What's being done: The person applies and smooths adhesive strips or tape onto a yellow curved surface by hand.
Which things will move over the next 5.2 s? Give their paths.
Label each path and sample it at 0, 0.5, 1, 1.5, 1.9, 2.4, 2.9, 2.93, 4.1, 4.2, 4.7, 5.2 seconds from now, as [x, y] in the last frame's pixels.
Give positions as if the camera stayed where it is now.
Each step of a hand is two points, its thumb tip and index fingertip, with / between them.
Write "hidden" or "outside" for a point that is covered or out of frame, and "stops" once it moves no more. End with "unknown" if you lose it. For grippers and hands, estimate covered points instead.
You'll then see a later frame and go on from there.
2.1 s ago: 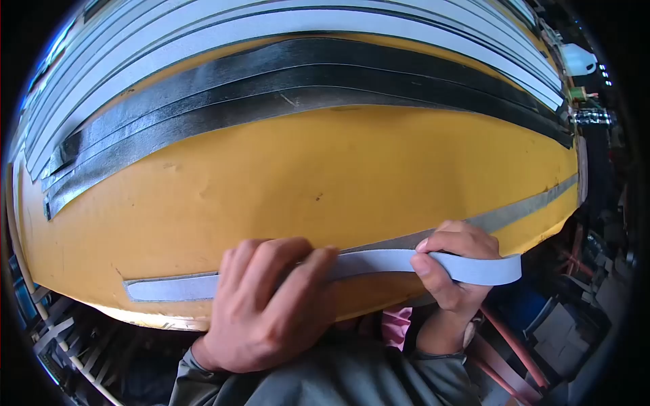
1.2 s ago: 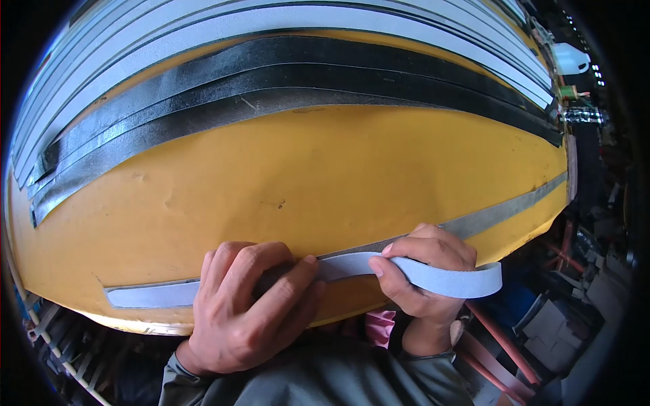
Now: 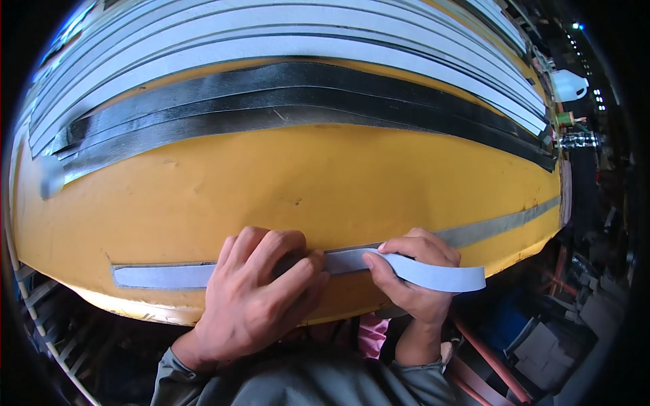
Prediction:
white adhesive strip: [355, 260] [342, 267] [351, 288] [411, 258] [422, 256] [400, 226] [379, 280] [374, 282] [270, 298] [253, 295] [218, 281] [218, 278]
long grey backing strip: [366, 246] [366, 246] [366, 246] [366, 246] [366, 246] [435, 252] [461, 265] [462, 265] [305, 248] [305, 259] stops
left hand: [312, 280]/[315, 263] [283, 331]/[248, 266] [250, 326]/[180, 281] [373, 286]/[383, 266] [374, 277]/[379, 255] [382, 289]/[380, 264] [352, 312]/[350, 286] [345, 314]/[342, 287] [193, 297]/[184, 274] [184, 293]/[172, 268] [170, 289]/[164, 263] [169, 285]/[169, 257]
right hand: [370, 254]/[386, 249] [371, 255]/[388, 254] [378, 269]/[394, 263] [376, 272]/[404, 217] [395, 276]/[434, 231] [392, 301]/[400, 277] [496, 312]/[494, 284] [496, 310]/[494, 286] [373, 309]/[385, 294] [359, 306]/[371, 292] [357, 288]/[367, 268] [356, 289]/[363, 266]

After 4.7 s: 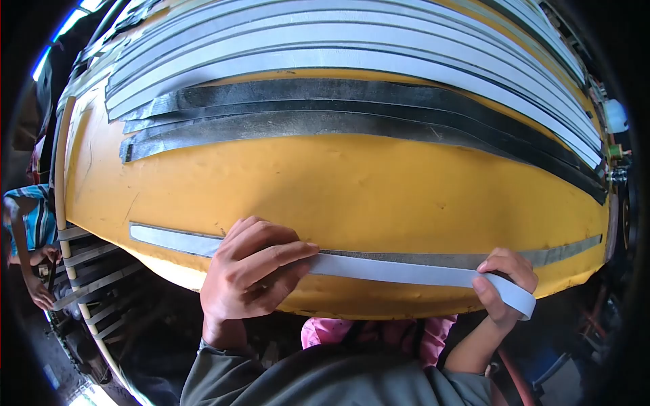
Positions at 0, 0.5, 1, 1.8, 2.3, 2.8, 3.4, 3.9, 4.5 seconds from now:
white adhesive strip: [366, 268] [367, 265] [382, 265] [405, 263] [419, 264] [426, 264] [426, 264] [426, 262] [414, 268]
left hand: [305, 274]/[313, 246] [302, 269]/[324, 241] [338, 276]/[344, 248] [347, 273]/[365, 253] [385, 283]/[395, 254] [384, 279]/[395, 254] [382, 279]/[393, 253] [383, 277]/[397, 256] [349, 308]/[329, 252]
right hand: [475, 282]/[483, 266] [478, 281]/[481, 264] [478, 275]/[481, 260] [475, 268]/[478, 258] [475, 267]/[478, 257] [471, 263]/[474, 258] [466, 261]/[472, 256] [466, 260]/[473, 256] [472, 265]/[478, 263]

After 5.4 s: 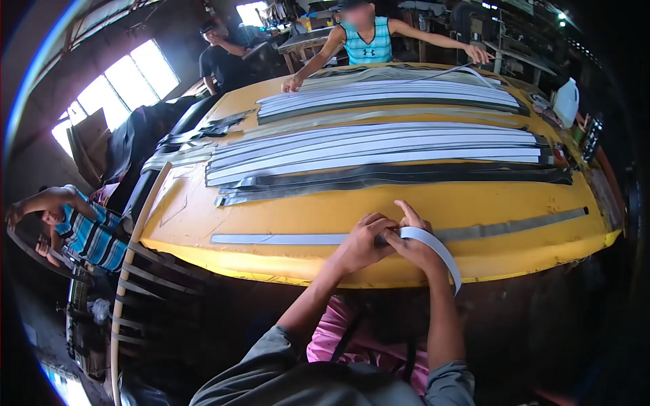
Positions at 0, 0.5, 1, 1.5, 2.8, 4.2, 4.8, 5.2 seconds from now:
white adhesive strip: [404, 232] [413, 229] [396, 235] [398, 237] [341, 240] [353, 241] [369, 241] [374, 239]
long grey backing strip: [447, 234] [460, 234] [479, 236] [422, 241] [387, 267] stops
left hand: [391, 246]/[396, 224] [396, 246]/[390, 232] [395, 243]/[390, 230] [394, 245]/[391, 234] [323, 250]/[325, 231] [338, 251]/[339, 232] [361, 252]/[362, 230] [361, 251]/[363, 233]
right hand: [386, 235]/[397, 202] [391, 231]/[422, 185] [406, 245]/[421, 191] [478, 257]/[478, 224] [430, 234]/[436, 234] [428, 232]/[432, 230] stops

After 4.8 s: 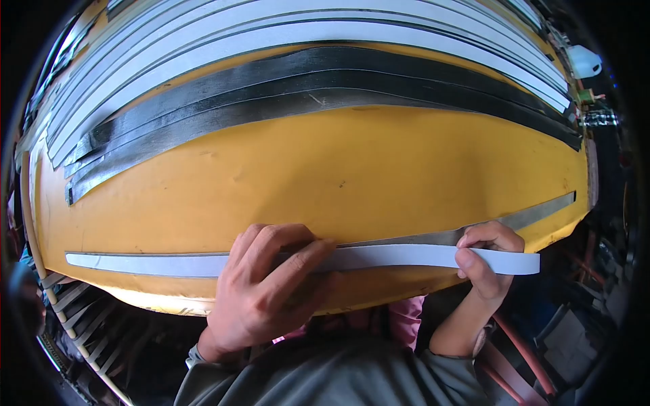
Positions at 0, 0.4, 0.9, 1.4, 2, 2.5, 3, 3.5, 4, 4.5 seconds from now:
white adhesive strip: [343, 258] [354, 256] [360, 256] [389, 250] [397, 249] [275, 262] [269, 281] [289, 266] [440, 256] [442, 271]
long grey backing strip: [355, 243] [355, 243] [355, 243] [355, 243] [355, 243] [355, 243] [355, 243] [355, 243] [443, 214] [465, 233]
left hand: [327, 280]/[328, 245] [327, 275]/[329, 249] [324, 269]/[337, 241] [368, 269]/[381, 235] [370, 269]/[383, 249] [364, 316]/[351, 252] [254, 304]/[210, 265] [434, 273]/[447, 239] [441, 272]/[440, 246] [426, 284]/[428, 260]
right hand: [463, 255]/[465, 243] [460, 252]/[462, 243] [457, 249]/[459, 241] [456, 247]/[459, 239] [453, 246]/[457, 239] [451, 244]/[457, 238] [452, 250]/[455, 244] [453, 256]/[457, 237] [489, 252]/[501, 198] [575, 238]/[571, 224]

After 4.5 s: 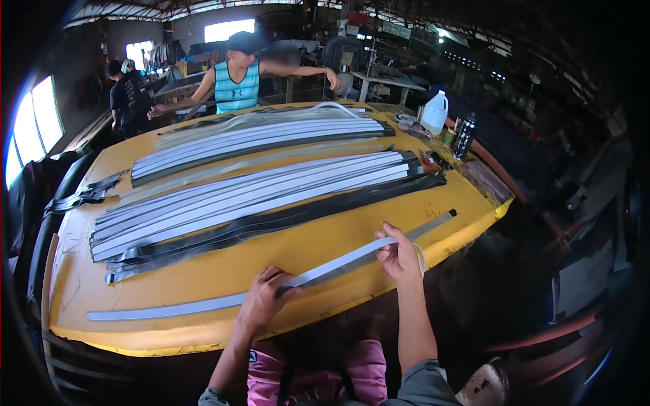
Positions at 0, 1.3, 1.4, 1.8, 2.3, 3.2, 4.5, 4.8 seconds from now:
white adhesive strip: [300, 280] [236, 301] [233, 302] [234, 306] [232, 306] [242, 303] [244, 298] [253, 296]
long grey backing strip: [330, 275] [254, 304] stops
left hand: [298, 291]/[291, 278] [228, 313]/[226, 294] [226, 314]/[222, 294] [229, 316]/[224, 296] [225, 315]/[222, 301] [240, 311]/[234, 292] [236, 308]/[235, 291] [243, 303]/[246, 286]
right hand: [387, 225]/[385, 223] [327, 272]/[333, 266] [325, 273]/[331, 267] [325, 274]/[332, 267] [322, 277]/[330, 268] [321, 274]/[328, 267] [315, 274]/[319, 267] [314, 274]/[319, 268]

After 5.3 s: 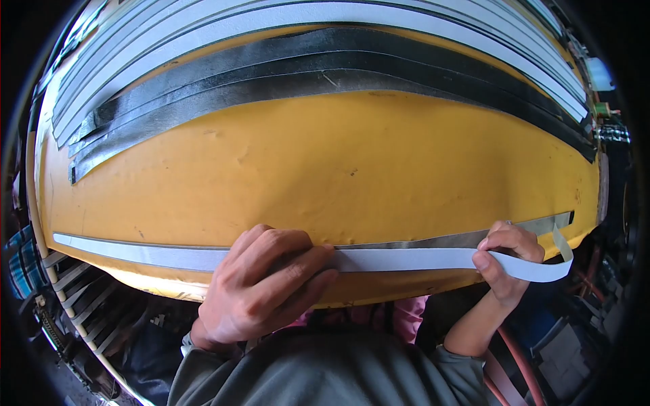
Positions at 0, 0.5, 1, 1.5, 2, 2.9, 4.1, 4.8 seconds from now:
white adhesive strip: [343, 260] [348, 259] [383, 257] [397, 255] [411, 254] [438, 252] [431, 252] [452, 249]
left hand: [326, 277]/[329, 248] [320, 275]/[337, 249] [359, 271]/[370, 243] [375, 275]/[390, 249] [386, 273]/[400, 246] [408, 271]/[428, 245] [407, 264]/[423, 243] [422, 260]/[456, 227]
right hand: [477, 257]/[484, 243] [475, 255]/[483, 241] [471, 253]/[481, 241] [471, 252]/[483, 243] [471, 252]/[482, 242] [510, 258]/[518, 231] [509, 247]/[525, 237] [510, 242]/[524, 235]

